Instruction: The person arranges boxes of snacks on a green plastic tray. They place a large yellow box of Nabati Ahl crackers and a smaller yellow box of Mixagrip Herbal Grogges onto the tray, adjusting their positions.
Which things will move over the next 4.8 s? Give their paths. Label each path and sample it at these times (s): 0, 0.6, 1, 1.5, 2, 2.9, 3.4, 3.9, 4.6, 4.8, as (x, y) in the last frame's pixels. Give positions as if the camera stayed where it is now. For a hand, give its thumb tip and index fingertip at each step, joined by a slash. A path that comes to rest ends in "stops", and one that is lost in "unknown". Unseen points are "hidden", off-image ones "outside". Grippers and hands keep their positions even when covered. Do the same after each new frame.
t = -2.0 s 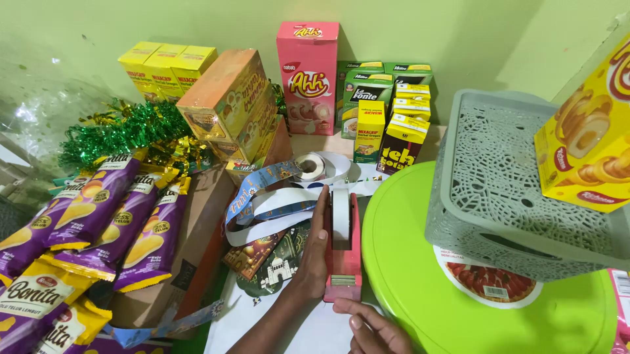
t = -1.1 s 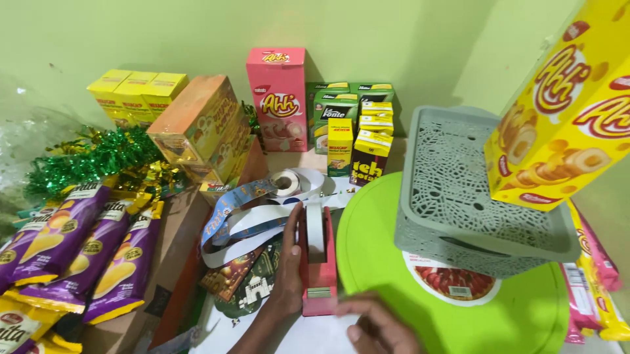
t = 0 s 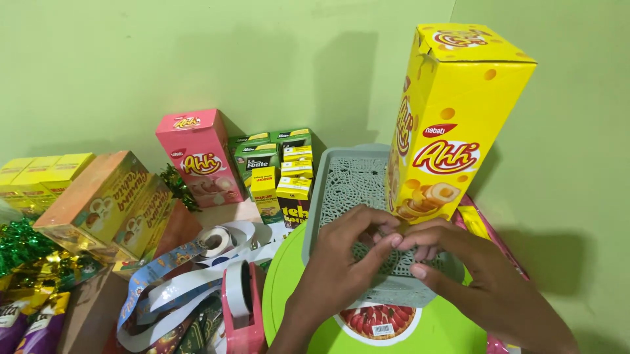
strip of clear tape: (399, 239) (398, 233) (410, 246) (428, 225) (418, 225) (413, 223) stops
left hand: (396, 243)/(396, 229) (382, 258)/(391, 226) (404, 270)/(415, 231) (394, 266)/(394, 242) (401, 248)/(401, 235) (394, 250)/(402, 233) (395, 251)/(408, 245) (394, 256)/(409, 243) (403, 252)/(406, 248) (396, 258)/(414, 244)
right hand: (416, 275)/(400, 251) (426, 286)/(414, 246) (422, 275)/(417, 268) (454, 247)/(452, 227) (436, 237)/(439, 224) (428, 230)/(436, 220) (426, 231)/(432, 220) stops

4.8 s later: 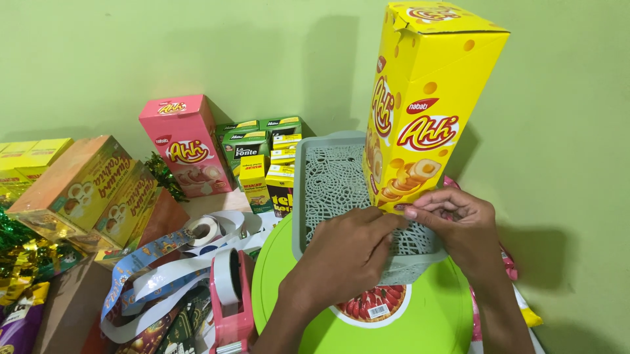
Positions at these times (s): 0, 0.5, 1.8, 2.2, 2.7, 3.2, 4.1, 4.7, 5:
left hand: (384, 239)/(401, 226) (396, 226)/(397, 229) (406, 237)/(397, 239) (403, 237)/(389, 243) (401, 238)/(401, 221) (394, 242)/(401, 224) (393, 245)/(401, 234) (393, 248)/(402, 239) (393, 251)/(401, 236)
right hand: (412, 216)/(418, 205) (414, 216)/(420, 204) (435, 205)/(441, 190) (417, 226)/(427, 183) (413, 225)/(438, 170) (408, 224)/(423, 179) (405, 222)/(416, 176) (404, 222)/(415, 180) (405, 224)/(413, 185)

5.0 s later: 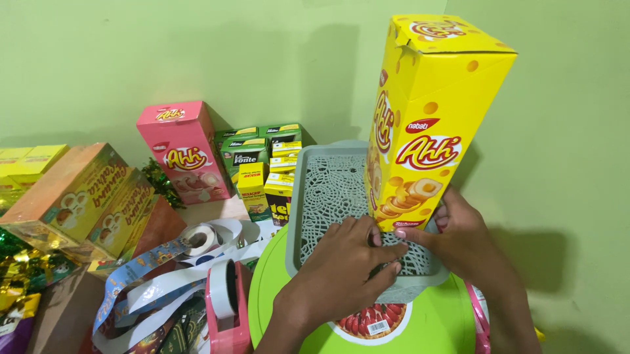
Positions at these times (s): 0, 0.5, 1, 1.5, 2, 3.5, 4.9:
left hand: (393, 268)/(401, 251) (392, 265)/(401, 241) (391, 265)/(398, 246) (368, 245)/(371, 234) (372, 251)/(377, 242) (379, 254)/(394, 240) (376, 255)/(374, 246)
right hand: (405, 237)/(414, 197) (412, 236)/(419, 205) (419, 233)/(421, 206) (418, 240)/(427, 206) (415, 236)/(429, 211) (438, 265)/(404, 243) (441, 267)/(403, 250)

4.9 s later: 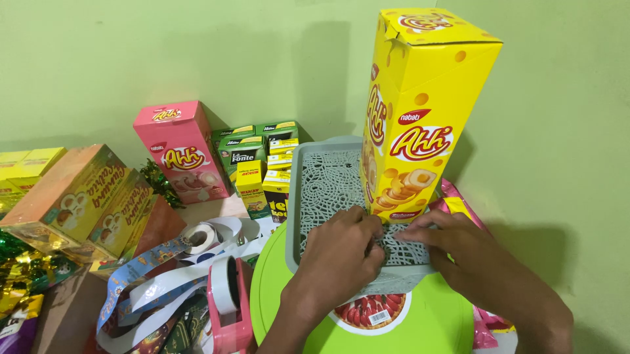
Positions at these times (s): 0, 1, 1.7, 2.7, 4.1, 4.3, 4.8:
grey-green lattice plastic basket: (356, 202) (358, 202) (360, 202) (360, 222) stops
left hand: (374, 248)/(372, 239) (378, 250)/(376, 240) (387, 249)/(386, 240) (291, 294)/(300, 258) outside/(211, 314) outside/(212, 313) outside/(200, 305)
right hand: (438, 258)/(401, 243) (431, 257)/(399, 235) (401, 275)/(395, 251) (383, 277)/(387, 249) outside outside outside

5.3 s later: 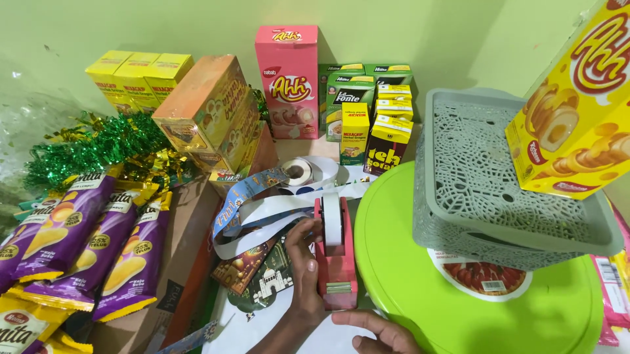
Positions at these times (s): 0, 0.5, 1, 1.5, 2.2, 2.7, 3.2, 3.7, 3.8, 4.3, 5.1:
grey-green lattice plastic basket: (499, 178) (499, 178) (499, 178) (507, 173) (526, 187) (523, 196) (525, 189) (531, 181) (532, 183) (519, 188) (576, 164)
large yellow Nabati Ahh box: (578, 110) (578, 110) (578, 110) (578, 110) (620, 77) (605, 77) (569, 57) (552, 55) (542, 54) (511, 62) (601, 49)
round lime-green turntable tray: (479, 270) (479, 270) (479, 270) (479, 270) (474, 262) (477, 270) (481, 263) (494, 264) (501, 265) (502, 273) (540, 265)
strip of clear tape: (339, 298) (335, 314) (477, 211) (561, 203) (571, 205) (526, 248) hidden hidden hidden hidden (513, 180)
left hand: (317, 262)/(314, 220) (309, 258)/(310, 216) (425, 243)/(429, 223) (526, 239)/(526, 223) (617, 316)/outside (512, 249)/(493, 230) (606, 305)/(603, 247) (523, 278)/(525, 245) (526, 273)/(536, 241) (511, 233)/(507, 202) (525, 247)/(525, 212)
right hand: (357, 343)/(337, 320) (348, 347)/(334, 325) (508, 260)/(471, 217) (587, 261)/(554, 209) (596, 269)/(576, 212) (538, 305)/(531, 259) (629, 274)/(601, 234) (625, 228)/outside (615, 227)/outside (555, 220)/(573, 156) (533, 209)/(514, 183)

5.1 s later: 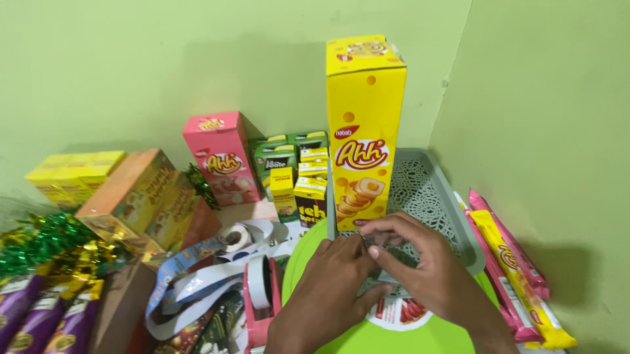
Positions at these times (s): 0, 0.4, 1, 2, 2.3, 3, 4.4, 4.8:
left hand: (382, 291)/(381, 259) (365, 253)/(360, 255) (367, 248)/(359, 221) (333, 259)/(335, 251) (307, 276)/(351, 222) (328, 234)/(339, 196) (345, 251)/(352, 246) (353, 249)/(348, 237)
right hand: (374, 259)/(361, 237) (381, 254)/(374, 240) (390, 264)/(381, 223) (380, 247)/(379, 226) (376, 252)/(374, 224) (398, 253)/(384, 228) (385, 256)/(381, 235) (384, 257)/(378, 239)

